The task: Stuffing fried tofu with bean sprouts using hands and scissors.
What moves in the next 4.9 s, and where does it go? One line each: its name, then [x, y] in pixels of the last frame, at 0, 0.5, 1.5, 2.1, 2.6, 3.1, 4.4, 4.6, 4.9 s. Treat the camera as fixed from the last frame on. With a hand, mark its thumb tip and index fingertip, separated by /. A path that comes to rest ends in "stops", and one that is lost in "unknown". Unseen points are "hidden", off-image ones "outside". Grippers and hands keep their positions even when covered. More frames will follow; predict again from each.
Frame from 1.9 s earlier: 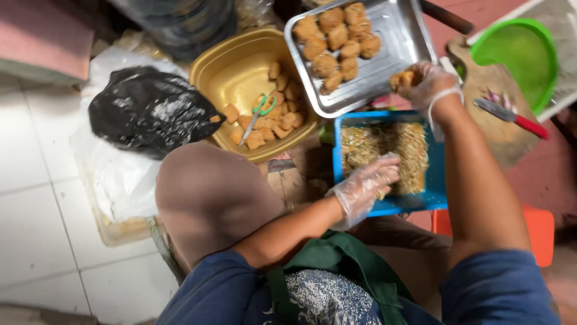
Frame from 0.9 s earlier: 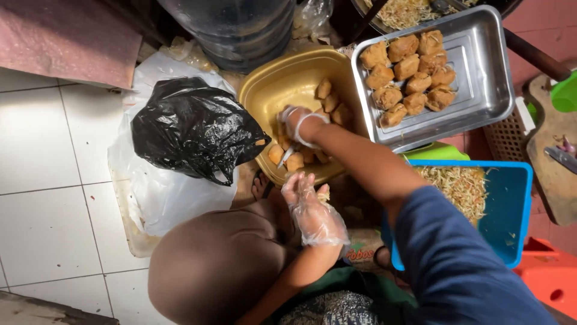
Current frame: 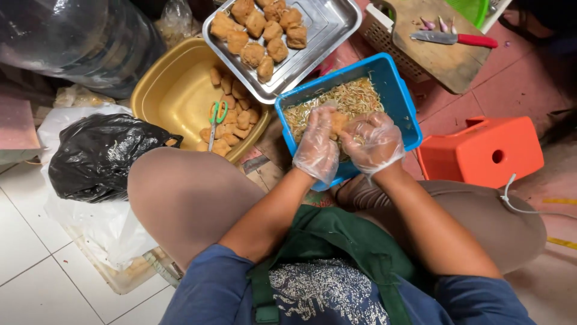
fried tofu piece: [339, 124] [345, 121] [333, 124] [330, 131] [334, 124] [334, 125] [322, 116] [323, 116] [329, 116]
left hand: [324, 110]/[333, 106] [343, 120]/[347, 112] [338, 127]/[335, 116] [320, 118]/[326, 113] [318, 109]/[331, 111] [327, 106]/[334, 110] [309, 104]/[318, 103] [310, 105]/[318, 104] [319, 102]/[325, 104]
right hand: [343, 130]/[346, 132] [345, 132]/[353, 118] [334, 131]/[336, 130] [336, 128]/[336, 130] [334, 135]/[331, 124] [332, 138]/[335, 129] [347, 110]/[346, 109] [350, 118]/[348, 110] [352, 125]/[352, 113]

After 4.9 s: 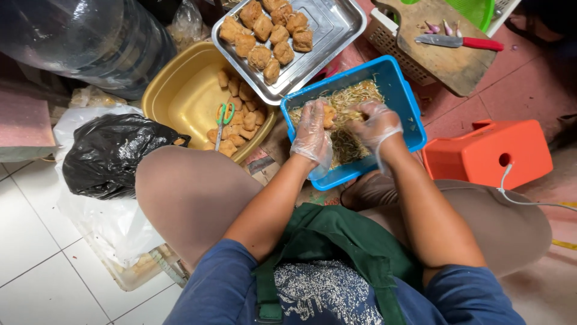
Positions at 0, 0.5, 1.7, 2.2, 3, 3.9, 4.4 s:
fried tofu piece: [328, 116] [335, 119] [337, 122] [350, 118] [343, 111] [345, 108] [348, 117]
left hand: [318, 101]/[324, 104] [329, 102]/[333, 106] [334, 110]/[341, 109] [344, 112]/[354, 104] [337, 114]/[339, 80] [330, 105]/[346, 100] [336, 110]/[345, 106]
right hand: [350, 124]/[351, 112] [343, 122]/[340, 115] [351, 130]/[355, 91] [351, 128]/[357, 90] [346, 124]/[347, 115] [356, 120]/[357, 112] [354, 118]/[356, 114]

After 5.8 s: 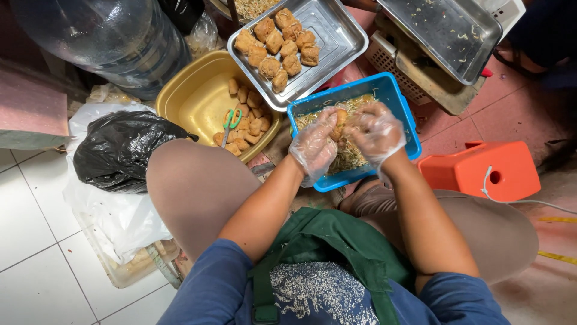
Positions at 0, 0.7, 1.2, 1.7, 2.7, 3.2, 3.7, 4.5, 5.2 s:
fried tofu piece: [339, 124] [341, 124] [338, 122] [370, 116] [293, 74] stops
black plastic bag: [126, 150] [126, 150] [126, 150] [126, 150] [126, 150] [126, 150] [100, 141] [81, 142] [100, 147]
left hand: [336, 115]/[337, 108] [337, 120]/[337, 110] [337, 124]/[335, 111] [341, 125]/[339, 115] [298, 115]/[298, 108] [136, 72]/[136, 53] [126, 162]/[131, 160] [95, 146]/[68, 147] [149, 172]/[151, 172]
right hand: [346, 132]/[350, 127] [349, 130]/[348, 123] [343, 130]/[353, 117] [358, 124]/[368, 108] [368, 103]/[356, 87] [310, 99]/[305, 88] [173, 143]/[175, 142] [150, 134]/[136, 131] [150, 126]/[140, 133]

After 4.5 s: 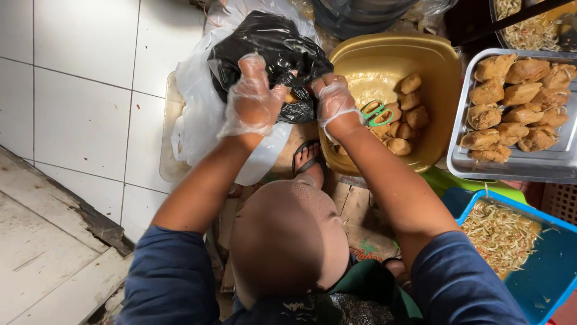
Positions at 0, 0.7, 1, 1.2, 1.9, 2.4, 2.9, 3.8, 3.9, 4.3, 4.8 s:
black plastic bag: [269, 65] [270, 71] [287, 74] [271, 77] [265, 82] [289, 54] stops
handful of fried tofu pieces: hidden hidden hidden hidden [340, 84] outside [565, 179] [558, 161] stops
green-handled scissors: [370, 116] [370, 116] [370, 116] [370, 116] [370, 116] [370, 116] [377, 122] [546, 278] [541, 276] outside outside
left hand: [280, 84]/[258, 66] [288, 130]/[289, 130] [291, 112]/[297, 101] [286, 119]/[283, 92] [281, 118]/[272, 79] [344, 77]/[351, 57] [372, 134]/[370, 128] outside outside outside outside
right hand: [323, 100]/[314, 87] [330, 91]/[313, 87] [295, 114]/[293, 106] [289, 115]/[283, 101] [349, 101]/[358, 64] outside outside [557, 318]/[571, 299] [544, 311]/[570, 294] outside outside

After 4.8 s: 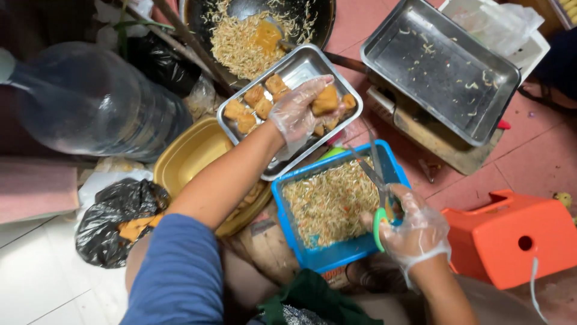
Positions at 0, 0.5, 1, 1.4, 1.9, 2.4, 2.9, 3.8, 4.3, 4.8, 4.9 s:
fried tofu cube: [325, 100] [282, 190] [265, 230] [271, 222] [263, 206] [263, 201] [327, 228] [325, 207] [321, 208] [320, 199] [320, 197]
green-handled scissors: [381, 191] [340, 233] [332, 258] [328, 263] [364, 149] [331, 116] stops
left hand: [323, 88]/[328, 83] [277, 191]/[281, 175] [261, 228]/[271, 224] [269, 218]/[280, 216] [259, 219]/[269, 193] [255, 208]/[267, 186] [326, 229]/[332, 219] [324, 217]/[334, 207] [319, 214]/[328, 198] [319, 206]/[314, 202] [319, 206]/[313, 201]
right hand: [370, 215]/[393, 190] [344, 272]/[350, 236] [346, 287]/[341, 259] [336, 281]/[334, 271] [350, 170]/[362, 148] [288, 193]/[283, 187] [322, 247]/[325, 237] [345, 226]/[343, 215] [338, 220]/[343, 216] [337, 226]/[340, 221] [340, 227]/[342, 218]

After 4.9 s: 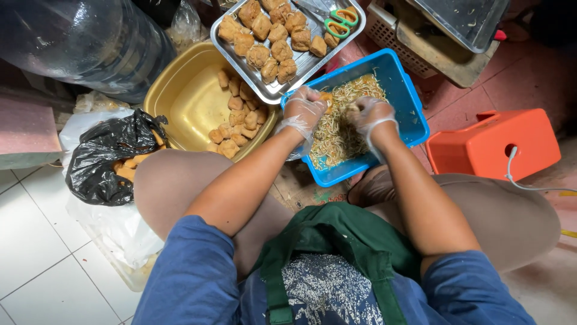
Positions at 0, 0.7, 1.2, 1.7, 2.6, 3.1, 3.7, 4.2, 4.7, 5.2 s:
fried tofu cube: [325, 98] [338, 102] [347, 95] [350, 96] [357, 94] [351, 102] [348, 107] [337, 109] [335, 109] [334, 103]
left hand: [324, 105]/[318, 102] [340, 107]/[335, 104] [347, 106]/[344, 100] [353, 109]/[351, 102] [354, 109]/[353, 102] [351, 93]/[359, 90] [352, 95]/[353, 96] [336, 87]/[336, 103] [348, 85]/[334, 90] [341, 85]/[339, 92]
right hand: [348, 121]/[349, 114] [349, 109]/[344, 94] [352, 105]/[353, 102] [362, 98]/[366, 87] [364, 106]/[365, 96] [352, 110]/[356, 104] [351, 117]/[355, 108] [341, 116]/[347, 113] [347, 109]/[347, 101] [359, 123]/[360, 119]

